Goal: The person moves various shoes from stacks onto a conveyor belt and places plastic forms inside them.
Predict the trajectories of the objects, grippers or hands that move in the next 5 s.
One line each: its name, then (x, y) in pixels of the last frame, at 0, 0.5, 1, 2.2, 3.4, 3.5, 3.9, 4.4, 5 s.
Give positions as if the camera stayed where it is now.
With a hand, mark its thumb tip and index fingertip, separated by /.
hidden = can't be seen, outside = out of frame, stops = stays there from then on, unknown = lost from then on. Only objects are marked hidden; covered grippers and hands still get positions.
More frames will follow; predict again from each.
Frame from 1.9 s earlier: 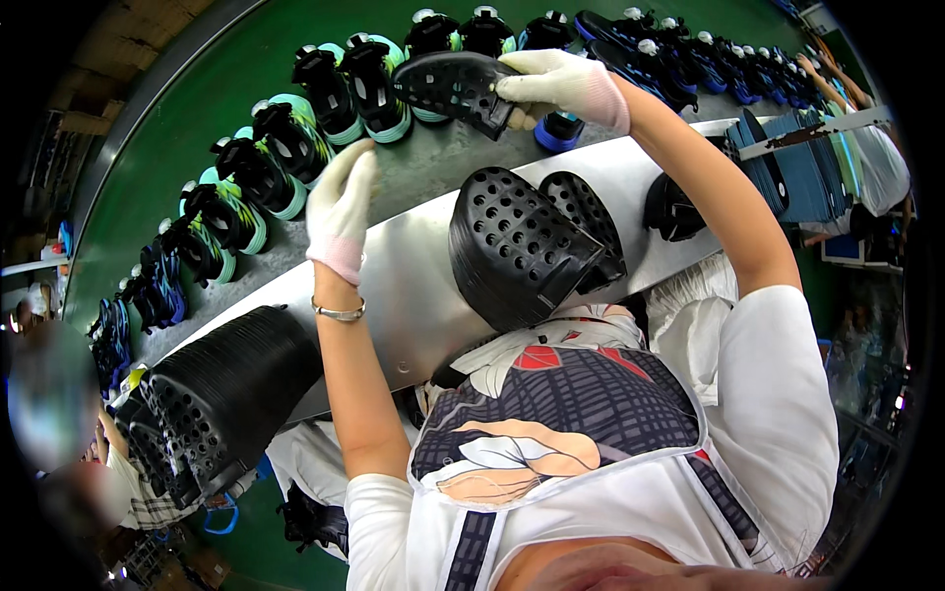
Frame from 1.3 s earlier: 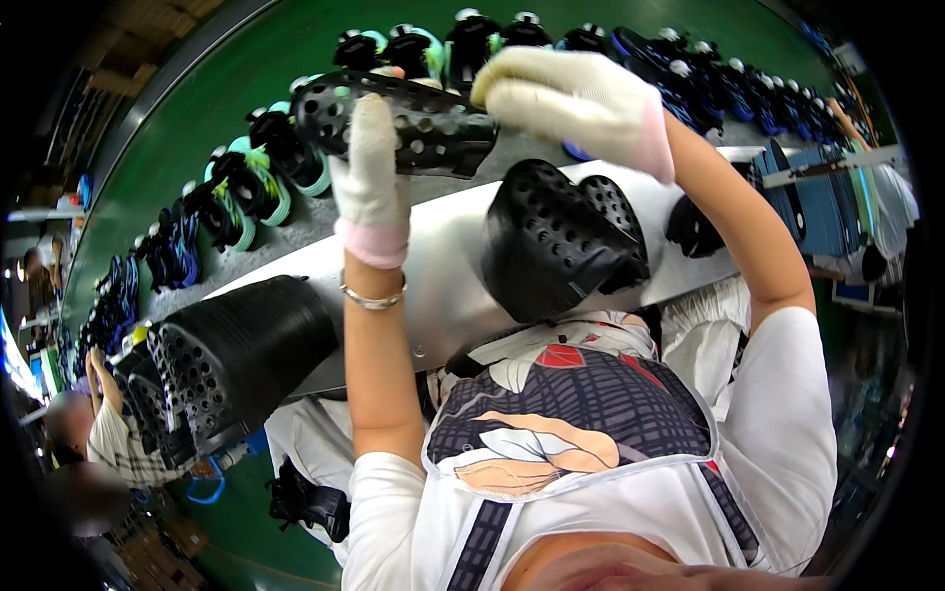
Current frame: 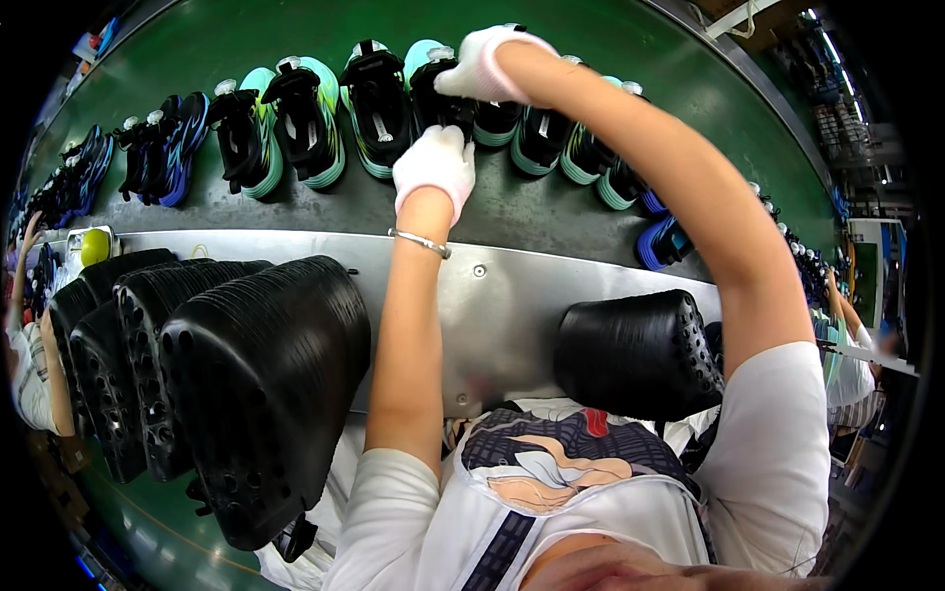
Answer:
black perforated plastic shoe form: (691, 347) (691, 347) (691, 347) (691, 347) (672, 300) (644, 284) (576, 213) hidden hidden
black and mint green sneaker: (439, 96) (435, 101) (438, 91) (424, 109) stops
black and mint green sneaker: (498, 115) (498, 115) (498, 115) (516, 127) (550, 122) (550, 122) (550, 122) (509, 128) (509, 134)
left hand: (470, 145)/(455, 146) (465, 144)/(449, 150) (457, 137)/(437, 142) (550, 173)/(524, 156) (636, 191)/(672, 192) (602, 198)/(619, 181) (536, 171)/(539, 175) (559, 196)/(537, 185) (559, 189)/(540, 187)
right hand: (444, 85)/(479, 82) (428, 93)/(426, 88) (437, 95)/(432, 81) (700, 273)/(696, 261) (691, 360)/(715, 301) (673, 330)/(675, 261) (606, 232)/(615, 215) (542, 153)/(540, 138) (519, 136)/(508, 127)

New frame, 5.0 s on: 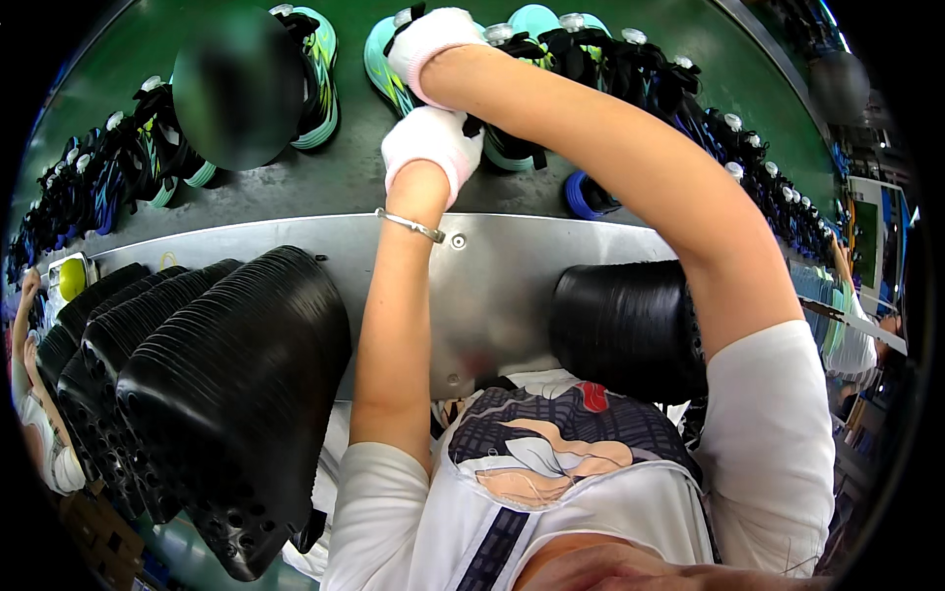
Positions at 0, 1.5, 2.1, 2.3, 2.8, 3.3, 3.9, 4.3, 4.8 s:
black perforated plastic shoe form: hidden (679, 309) (580, 207) (525, 152) (494, 98) hidden hidden hidden hidden
black and mint green sneaker: (409, 77) (382, 88) stops
black and mint green sneaker: (509, 126) (509, 126) (509, 126) (509, 126) (456, 69) (440, 77) (436, 84) (460, 92) (460, 92)
black and blue sneaker: (594, 194) (594, 194) (594, 194) (594, 194) (594, 194) (594, 194) (594, 194) (580, 169) (605, 188)
left hand: (475, 125)/(458, 126) (485, 144)/(475, 117) (568, 181)/(596, 148) (518, 143)/(526, 124) (500, 148)/(484, 124) (494, 140)/(476, 134) (462, 130)/(435, 114) (533, 190)/(518, 170) (572, 224)/(554, 210)
right hand: (422, 77)/(411, 69) (688, 351)/(701, 335) (651, 269)/(655, 210) (580, 206)/(610, 179) (524, 81)/(555, 73) (467, 100)/(454, 74) (442, 77)/(445, 60) (699, 150)/(695, 140) (672, 172)/(675, 156)

